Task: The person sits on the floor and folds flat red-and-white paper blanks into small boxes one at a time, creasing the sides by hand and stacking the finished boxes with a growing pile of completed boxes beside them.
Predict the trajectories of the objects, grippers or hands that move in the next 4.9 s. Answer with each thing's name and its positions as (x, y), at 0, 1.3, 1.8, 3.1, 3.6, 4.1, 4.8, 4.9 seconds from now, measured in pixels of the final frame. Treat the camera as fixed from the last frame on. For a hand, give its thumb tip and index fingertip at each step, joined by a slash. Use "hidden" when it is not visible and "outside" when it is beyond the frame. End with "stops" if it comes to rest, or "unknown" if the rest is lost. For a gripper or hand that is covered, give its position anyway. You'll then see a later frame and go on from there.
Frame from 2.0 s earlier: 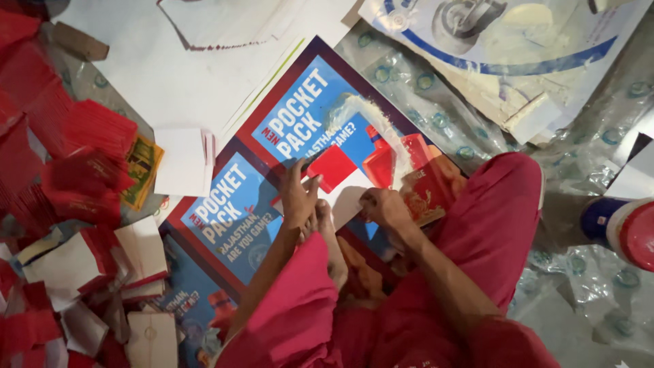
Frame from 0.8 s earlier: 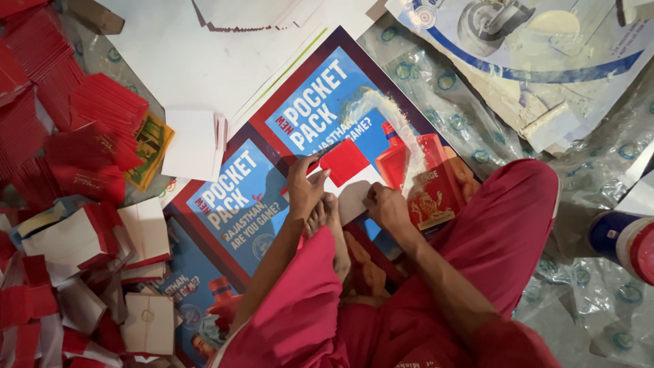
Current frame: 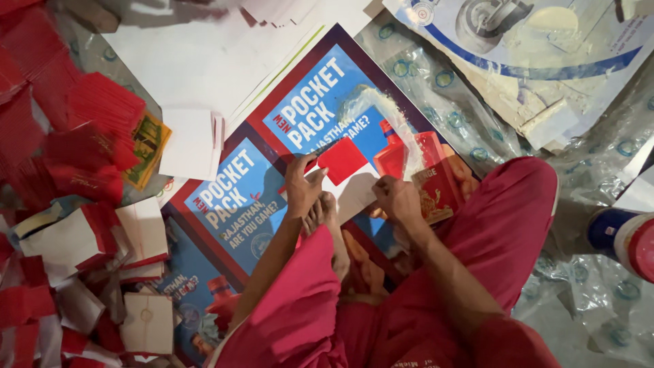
stack of red-and-white paper blanks: (342, 179) (340, 182) (344, 197) (347, 177) (349, 179) (335, 193) (334, 174) (336, 175)
left hand: (326, 169)/(314, 156) (335, 181)/(317, 156) (333, 202)/(335, 194) (337, 181)/(328, 162) (341, 183)/(334, 166) (335, 198)/(329, 189) (324, 172)/(320, 163) (323, 176)/(320, 167)
right hand: (373, 187)/(377, 186) (369, 190)/(377, 173) (370, 178)/(366, 174) (382, 176)/(379, 156) (382, 178)/(380, 158) (367, 182)/(363, 175) (368, 171)/(376, 176) (368, 173)/(373, 170)

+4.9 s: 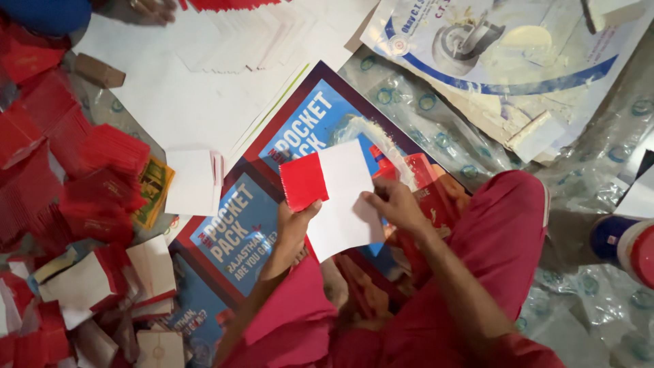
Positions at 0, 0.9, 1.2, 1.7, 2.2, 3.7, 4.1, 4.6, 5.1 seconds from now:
stack of red-and-white paper blanks: (333, 200) (339, 204) stops
left hand: (321, 202)/(318, 194) (326, 212)/(311, 181) (327, 216)/(313, 184) (341, 205)/(326, 177) (337, 213)/(328, 183) (337, 213)/(322, 183) (336, 213)/(322, 183) (338, 213)/(323, 185) (334, 211)/(317, 185)
right hand: (364, 196)/(370, 192) (346, 188)/(353, 171) (350, 194)/(369, 178) (350, 196)/(363, 172) (354, 197)/(363, 175) (364, 225)/(379, 229) (373, 215)/(381, 214) (366, 223)/(371, 225) (362, 223)/(380, 220)

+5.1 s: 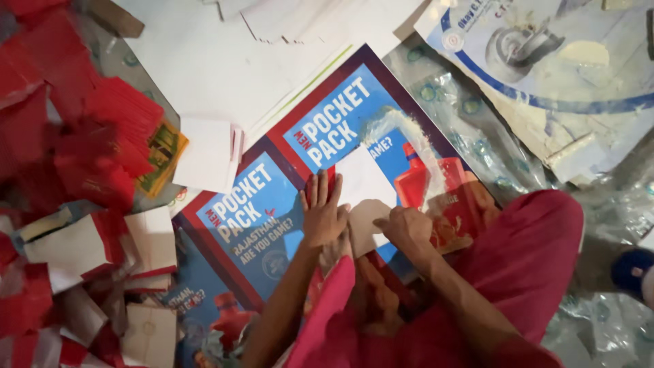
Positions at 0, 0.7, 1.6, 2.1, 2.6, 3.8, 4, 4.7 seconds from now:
left hand: (346, 205)/(333, 176) (312, 230)/(299, 226) (318, 219)/(313, 220) (359, 206)/(348, 178) stops
right hand: (373, 221)/(392, 220) (367, 219)/(382, 215) (366, 219)/(379, 213) (384, 207)/(391, 203) (388, 203)/(391, 200) (378, 208)/(387, 205) (387, 197)/(391, 193) (394, 192)/(396, 188)

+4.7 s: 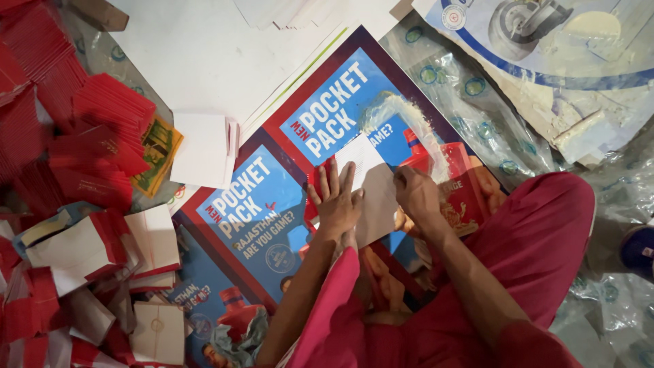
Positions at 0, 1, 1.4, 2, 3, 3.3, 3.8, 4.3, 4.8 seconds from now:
right hand: (395, 179)/(398, 175) (388, 178)/(394, 174) (388, 177)/(390, 175) (381, 185)/(389, 184) (383, 183)/(390, 186) (376, 208)/(385, 212) (373, 221)/(382, 228) (378, 222)/(385, 232) (378, 187)/(381, 182)

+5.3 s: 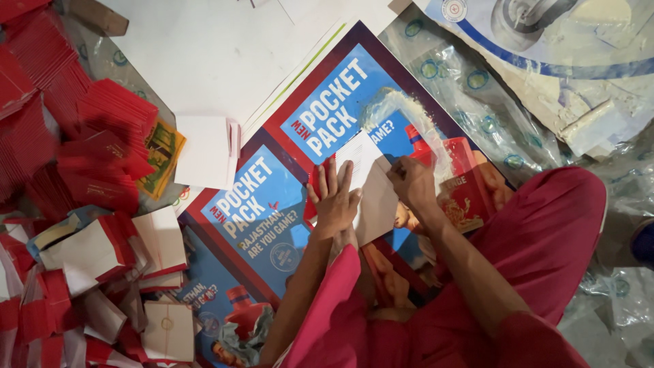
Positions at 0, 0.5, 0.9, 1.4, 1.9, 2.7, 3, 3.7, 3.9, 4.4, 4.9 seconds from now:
right hand: (391, 173)/(395, 169) (393, 175)/(391, 173) (383, 179)/(390, 183) (383, 177)/(391, 181) (391, 170)/(397, 166) (395, 174)/(400, 169) (391, 173)/(398, 171) (394, 175)/(399, 171) (397, 175)/(394, 176) (394, 176)/(397, 173) (391, 179)/(400, 180)

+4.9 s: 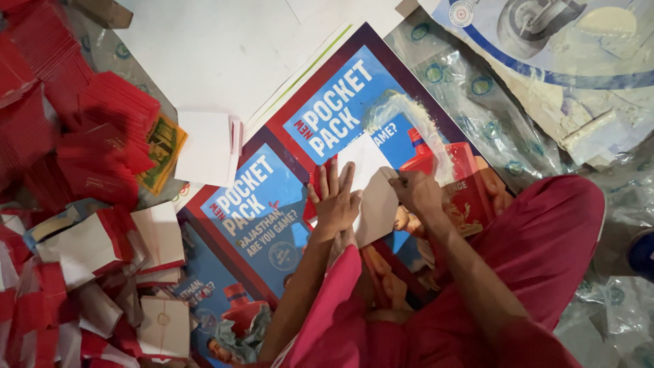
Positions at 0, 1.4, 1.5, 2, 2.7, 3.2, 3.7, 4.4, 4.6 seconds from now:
stack of red-and-white paper blanks: (357, 189) (357, 188) (358, 188) (358, 185) (359, 188) (360, 185) (358, 191) (389, 184) (389, 181)
left hand: (359, 193)/(350, 166) (361, 193)/(352, 164) (360, 192)/(351, 163) (355, 197)/(348, 166) (343, 184)/(325, 160) (345, 191)/(339, 155) (353, 198)/(347, 160) (380, 191)/(379, 151) (378, 189)/(378, 147)
right hand: (392, 181)/(400, 182) (384, 216)/(392, 224) (381, 219)/(386, 230) (362, 203)/(370, 200) (363, 205)/(365, 185) (360, 206)/(363, 187) (393, 178)/(399, 169) (413, 174)/(423, 170) (412, 170)/(422, 169)

